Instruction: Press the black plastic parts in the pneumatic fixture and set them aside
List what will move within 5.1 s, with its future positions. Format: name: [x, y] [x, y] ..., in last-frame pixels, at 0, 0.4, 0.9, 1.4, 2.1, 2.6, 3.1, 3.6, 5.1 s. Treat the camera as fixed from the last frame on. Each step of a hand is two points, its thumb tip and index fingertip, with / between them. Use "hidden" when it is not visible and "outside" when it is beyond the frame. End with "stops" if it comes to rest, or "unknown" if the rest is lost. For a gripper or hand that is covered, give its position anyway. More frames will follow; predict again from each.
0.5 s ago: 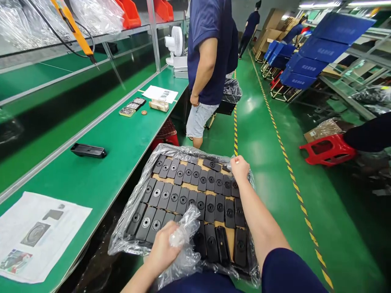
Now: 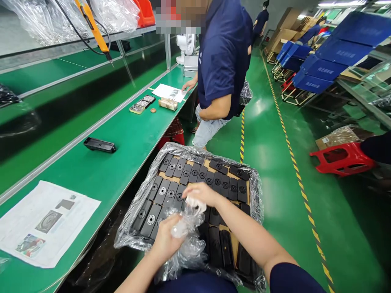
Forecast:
crumpled clear plastic film bundle: [185, 240] [170, 252] [173, 247] [162, 245] [153, 249] outside outside outside outside
small white cloth: [195, 203] [204, 173] [193, 170] [183, 167] [175, 187] [136, 255] [123, 249] [131, 222] hidden
left hand: [182, 230]/[185, 231] [167, 247]/[164, 251] [167, 246]/[167, 247] [158, 251]/[159, 250] [154, 242]/[150, 210] [107, 278]/[112, 269] outside outside outside
right hand: [188, 189]/[187, 190] [200, 158]/[202, 160] [221, 157]/[218, 158] [182, 153]/[184, 155] [170, 185]/[171, 189] [139, 228]/[129, 223] [100, 229]/[112, 228] [114, 221]/[126, 223] outside

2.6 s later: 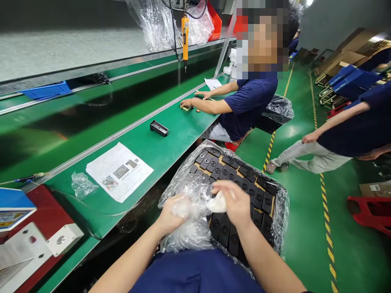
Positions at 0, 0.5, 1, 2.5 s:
crumpled clear plastic film bundle: [189, 218] [171, 232] [171, 226] [161, 241]
small white cloth: [217, 203] [200, 200] [201, 186] hidden
left hand: [189, 213]/[190, 210] [165, 237]/[166, 228] [170, 233]/[170, 227] [164, 228]/[159, 225]
right hand: [219, 189]/[212, 184] [189, 182]/[190, 185] [191, 182]/[196, 186] [169, 222]/[170, 222]

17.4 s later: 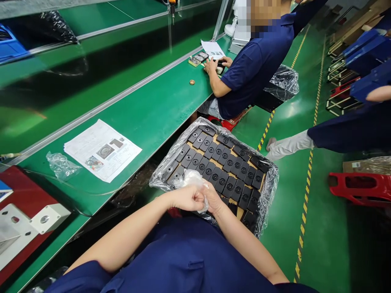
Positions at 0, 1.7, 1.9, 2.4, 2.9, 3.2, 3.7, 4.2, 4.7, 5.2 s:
crumpled clear plastic film bundle: [192, 182] [199, 192] [199, 190] [196, 192] [192, 187] [190, 186] [189, 189] [187, 188] stops
left hand: [201, 207]/[193, 206] [200, 188]/[193, 186] [199, 189]/[192, 183] [190, 190]/[188, 189] [186, 191]/[189, 179] [190, 189]/[186, 179] unknown
right hand: [200, 185]/[196, 183] [199, 190]/[200, 184] [198, 191]/[200, 185] [194, 190]/[195, 187] [188, 187]/[192, 184] [187, 183]/[189, 182] [192, 185]/[189, 189] [189, 190]/[192, 192] [185, 196]/[189, 195] [187, 184]/[192, 189]

